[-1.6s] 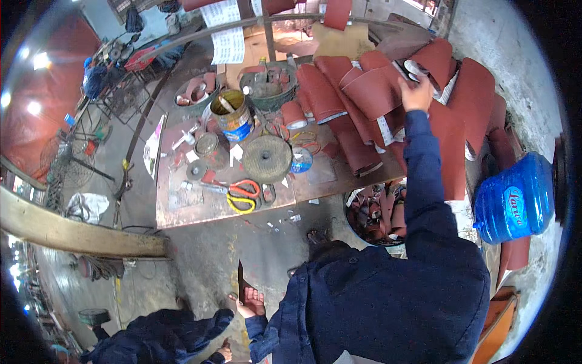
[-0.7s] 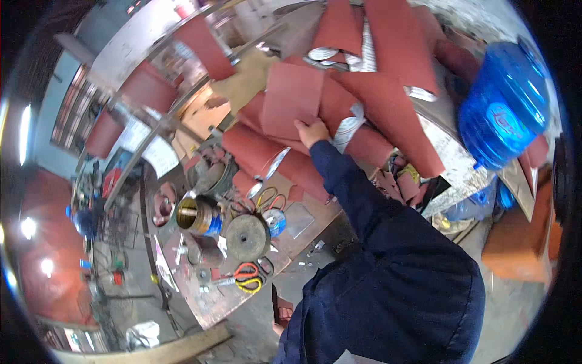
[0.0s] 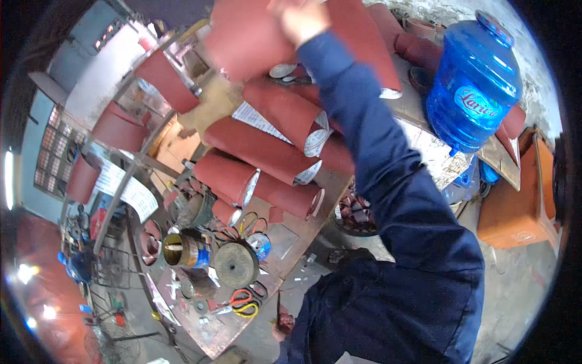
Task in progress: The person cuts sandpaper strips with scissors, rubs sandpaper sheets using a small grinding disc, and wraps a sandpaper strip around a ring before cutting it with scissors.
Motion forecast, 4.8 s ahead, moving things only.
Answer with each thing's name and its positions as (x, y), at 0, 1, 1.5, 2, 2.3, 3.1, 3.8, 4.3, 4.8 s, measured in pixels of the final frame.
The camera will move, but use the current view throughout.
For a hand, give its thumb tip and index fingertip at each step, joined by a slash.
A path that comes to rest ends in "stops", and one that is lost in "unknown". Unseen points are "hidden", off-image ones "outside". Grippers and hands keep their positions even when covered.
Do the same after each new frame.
wide red sandpaper strip: (280, 310) (289, 298) (311, 319) (306, 321) (330, 347) (383, 355) outside outside outside
narrow sandpaper strip: hidden (279, 330) (309, 340) (325, 356) outside (405, 355) outside (464, 357) (474, 339)
left hand: (272, 320)/(280, 315) (288, 306)/(291, 301) (317, 313)/(319, 303) (314, 334)/(314, 322) (343, 346)/(340, 337) (395, 355)/(385, 352) (362, 363)/(357, 358) (452, 331)/(447, 332) (490, 310)/(495, 311)

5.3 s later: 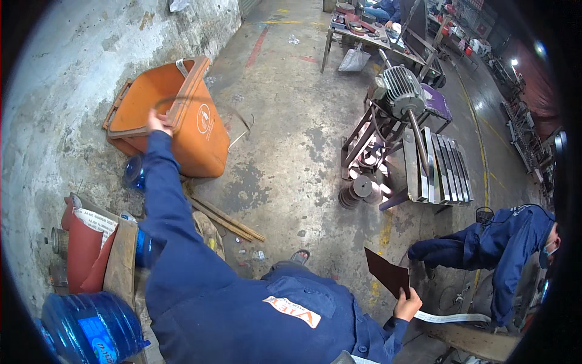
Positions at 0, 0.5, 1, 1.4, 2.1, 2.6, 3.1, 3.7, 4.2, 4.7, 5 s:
wide red sandpaper strip: (388, 273) (376, 281) (385, 304) (380, 344) outside (422, 327) (406, 305) (421, 317) (418, 316) (424, 324) (448, 321)
left hand: (151, 110)/(156, 115) (293, 225)/(292, 221) (331, 269)/(341, 261) (383, 329)/(386, 326) (385, 361)/(384, 359) (417, 333)/(412, 338) (402, 314)/(397, 315) (416, 328)/(415, 327) (414, 326)/(413, 326) (425, 329)/(423, 330) (444, 335)/(438, 338)
right hand: (402, 290)/(406, 288) (393, 295)/(397, 296) (380, 323)/(382, 324) (381, 356)/(384, 358) outside (413, 344)/(409, 341) (393, 349)/(384, 350) outside outside outside outside

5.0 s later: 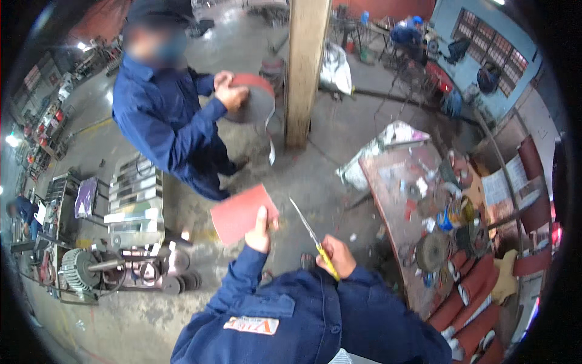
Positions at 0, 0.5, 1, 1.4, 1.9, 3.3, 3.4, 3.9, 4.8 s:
wide red sandpaper strip: (243, 214) (256, 223) (254, 229) (253, 226) (260, 221) (268, 223) (265, 222) (266, 220) (272, 222)
scissors with yellow and orange handles: (319, 247) (308, 254) (307, 253) (307, 247) (304, 244) (314, 245) stops
left hand: (262, 210)/(271, 211) (270, 219)/(280, 221) (273, 226)/(281, 227) (274, 223)/(276, 218) (281, 217)/(290, 229) (290, 219)/(297, 225) (289, 219)/(295, 223) (280, 218)/(289, 222) (289, 222)/(295, 225)
right hand: (315, 257)/(325, 252) (302, 266)/(315, 260) (300, 269)/(316, 257) (301, 261)/(319, 246) (300, 256)/(314, 253) (308, 255)/(318, 253) stops

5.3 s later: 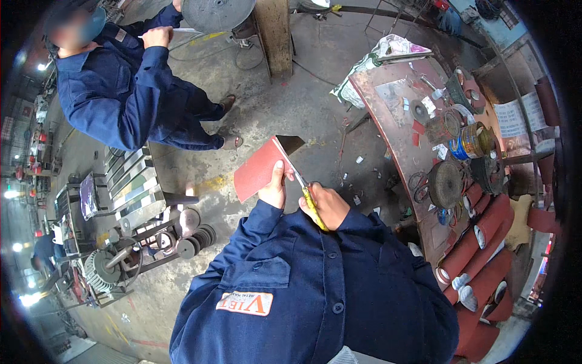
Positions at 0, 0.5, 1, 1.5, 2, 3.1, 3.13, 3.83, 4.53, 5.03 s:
wide red sandpaper strip: (260, 167) (249, 169) (226, 194) (205, 203) (250, 197) (264, 191) (265, 191) (247, 204) (251, 200) (257, 202)
scissors with yellow and orange handles: (306, 191) (310, 189) (421, 140) stops
left hand: (277, 162)/(286, 163) (265, 158)/(272, 156) (185, 185)/(188, 180) (241, 193)/(244, 191) (264, 189)/(269, 193) (215, 197)/(216, 188) (191, 199)/(188, 181) (261, 195)/(273, 200) (269, 200)/(277, 200) (274, 200)/(283, 198)
right hand: (299, 200)/(315, 196) (309, 199)/(322, 189) (418, 143)/(424, 133) (287, 182)/(282, 170) (272, 195)/(265, 189) (275, 181)/(277, 180) (275, 177)/(278, 176) (275, 195)/(270, 192) (278, 204)/(274, 199) (278, 199)/(280, 197)

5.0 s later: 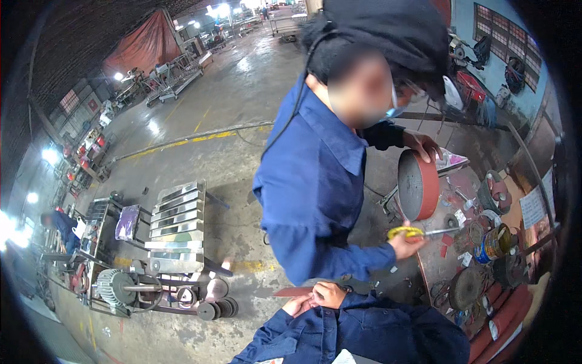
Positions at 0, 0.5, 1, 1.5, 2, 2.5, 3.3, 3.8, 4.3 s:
wide red sandpaper strip: (295, 292) (302, 292) (299, 285) (305, 286) (295, 285) (290, 282) (289, 279) (284, 281) (286, 287)
left hand: (309, 294)/(318, 294) (317, 302)/(320, 301) (313, 290)/(321, 291) (323, 289)/(324, 295) (309, 289)/(312, 287) (312, 281)/(319, 280) (302, 289)/(307, 286) (303, 278)/(313, 280) (308, 279)/(317, 283)
right hand: (314, 294)/(316, 292) (326, 278)/(327, 278) (322, 292)/(319, 288) (326, 272)/(325, 275) (319, 278)/(316, 276) (317, 280)/(317, 280) (322, 275)/(319, 274) (313, 284)/(314, 280) (316, 273)/(316, 278)

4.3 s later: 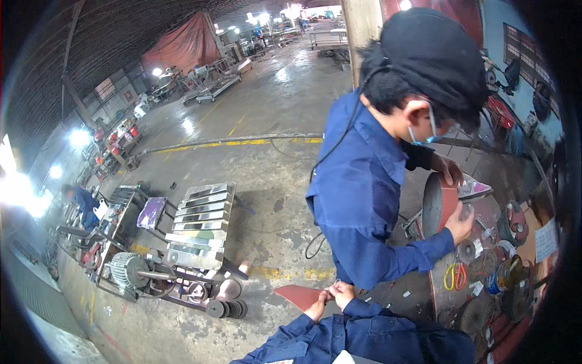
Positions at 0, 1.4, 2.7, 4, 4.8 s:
right hand: (331, 287)/(330, 291) (351, 276)/(344, 277) (326, 282)/(326, 284) (339, 281)/(335, 284) (328, 293)/(330, 293)

